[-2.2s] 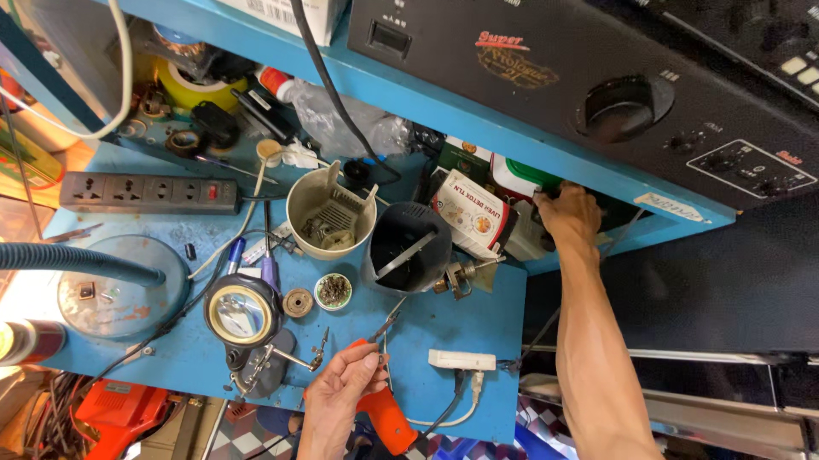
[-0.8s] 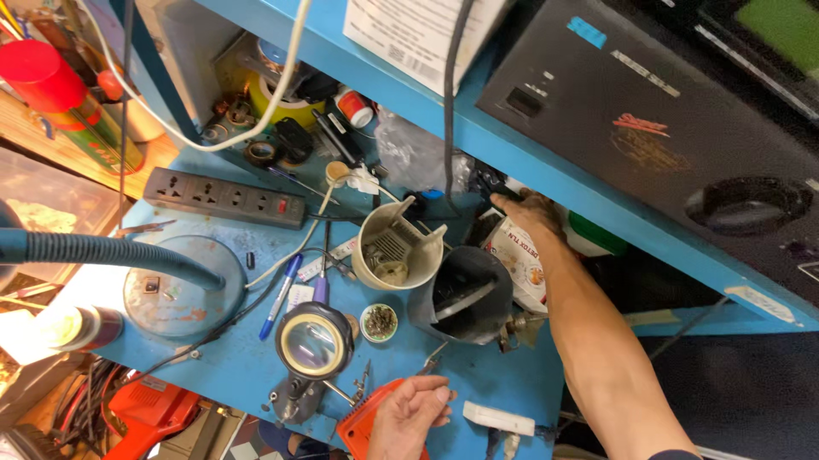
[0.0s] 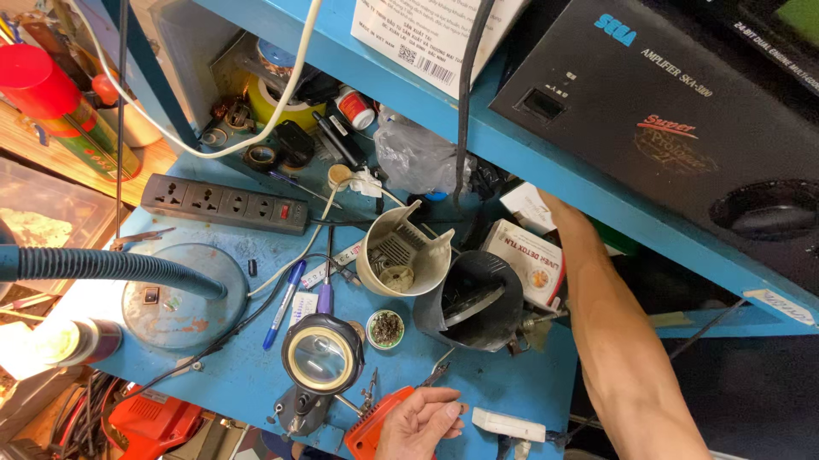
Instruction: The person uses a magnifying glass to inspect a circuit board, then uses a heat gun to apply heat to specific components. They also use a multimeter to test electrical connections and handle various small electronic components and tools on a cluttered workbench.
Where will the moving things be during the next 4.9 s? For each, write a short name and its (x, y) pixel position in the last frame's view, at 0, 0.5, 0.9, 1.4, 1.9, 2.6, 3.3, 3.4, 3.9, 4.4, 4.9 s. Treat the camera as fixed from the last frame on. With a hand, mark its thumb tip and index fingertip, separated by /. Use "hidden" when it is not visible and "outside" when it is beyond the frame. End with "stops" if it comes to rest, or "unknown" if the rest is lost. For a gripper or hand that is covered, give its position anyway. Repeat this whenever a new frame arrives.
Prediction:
green and white carton box: (526, 208) (534, 213) (565, 236) (569, 252) (555, 237) (532, 244) (549, 249) (546, 249) (543, 248) (533, 245) (577, 267)
left hand: (451, 407)/(454, 396) (447, 403)/(451, 391) (446, 415)/(458, 404) (496, 376)/(507, 365) (490, 370)/(517, 359) (560, 245)/(481, 243) (584, 269)/(500, 261) (575, 267)/(494, 260) (573, 255)/(497, 256) (545, 229)/(490, 256) (600, 260)/(536, 271)
right hand: (522, 160)/(553, 145) (543, 159)/(566, 153) (611, 176)/(628, 173) (576, 275)/(615, 255) (531, 277)/(594, 246) (573, 250)/(550, 246) (610, 262)/(593, 250) (608, 265)/(592, 252) (597, 261)/(577, 263) (598, 245)/(569, 249) (633, 281)/(601, 260)

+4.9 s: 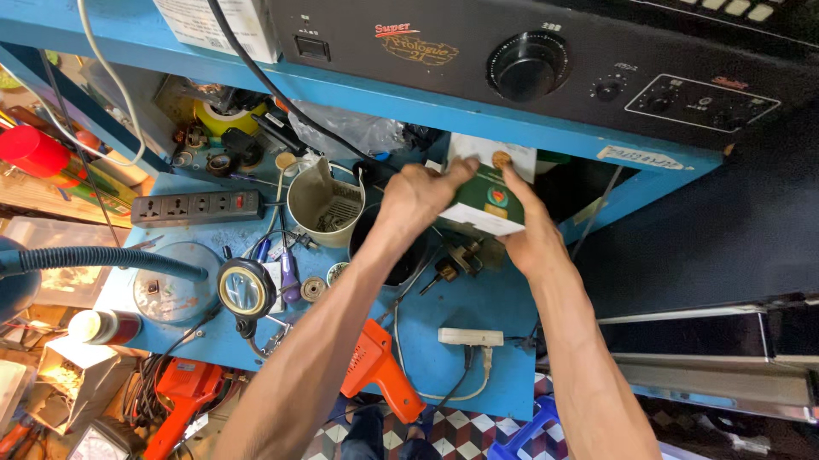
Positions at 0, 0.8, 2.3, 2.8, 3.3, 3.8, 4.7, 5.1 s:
green and white carton box: (488, 187) (514, 294) stops
red and white Liver Detox box: (453, 203) (453, 203) (471, 152) (454, 154) (443, 152) (456, 158) (458, 164) (472, 155)
left hand: (471, 167)/(444, 197) (512, 286)/(477, 303) (464, 346)/(449, 335) (477, 356)/(460, 342) (472, 345)/(458, 335) (481, 356)/(469, 338) (464, 303)/(460, 302) (451, 286)/(446, 286)
right hand: (510, 178)/(500, 173) (535, 310)/(542, 318) (462, 117)/(486, 112) (452, 118)/(489, 111) (435, 128)/(470, 120) (437, 144)/(465, 127) (436, 127)/(434, 115) (445, 135)/(447, 119)

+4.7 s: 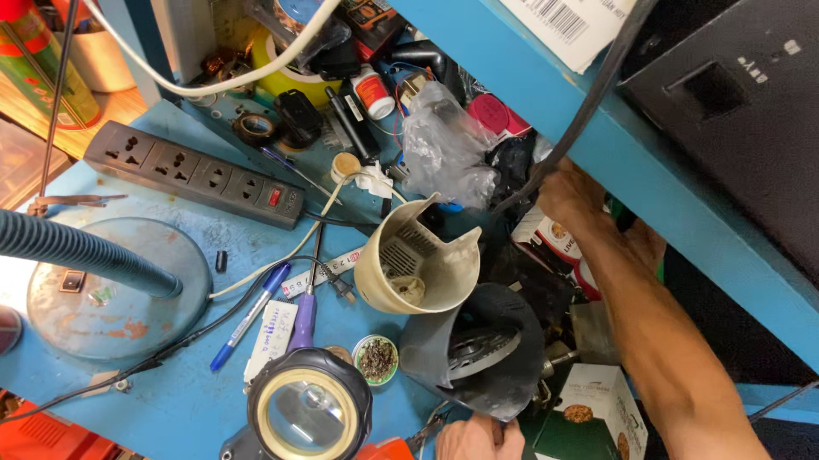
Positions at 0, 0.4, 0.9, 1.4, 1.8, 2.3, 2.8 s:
red and white Liver Detox box: (550, 239) (564, 234) (566, 229) (585, 238) (589, 249) (582, 238) (572, 232)
left hand: (508, 427)/(496, 417) (508, 401)/(493, 392) (505, 419)/(489, 413) (537, 451)/(508, 391) (544, 458)/(523, 422) (517, 446)/(509, 416) (512, 435)/(503, 406)
right hand: (546, 186)/(548, 171) (544, 197)/(552, 180) (575, 235)/(583, 214) (604, 246)/(625, 224) (646, 287)/(637, 283) (605, 231)/(594, 239) (604, 252)/(626, 244)

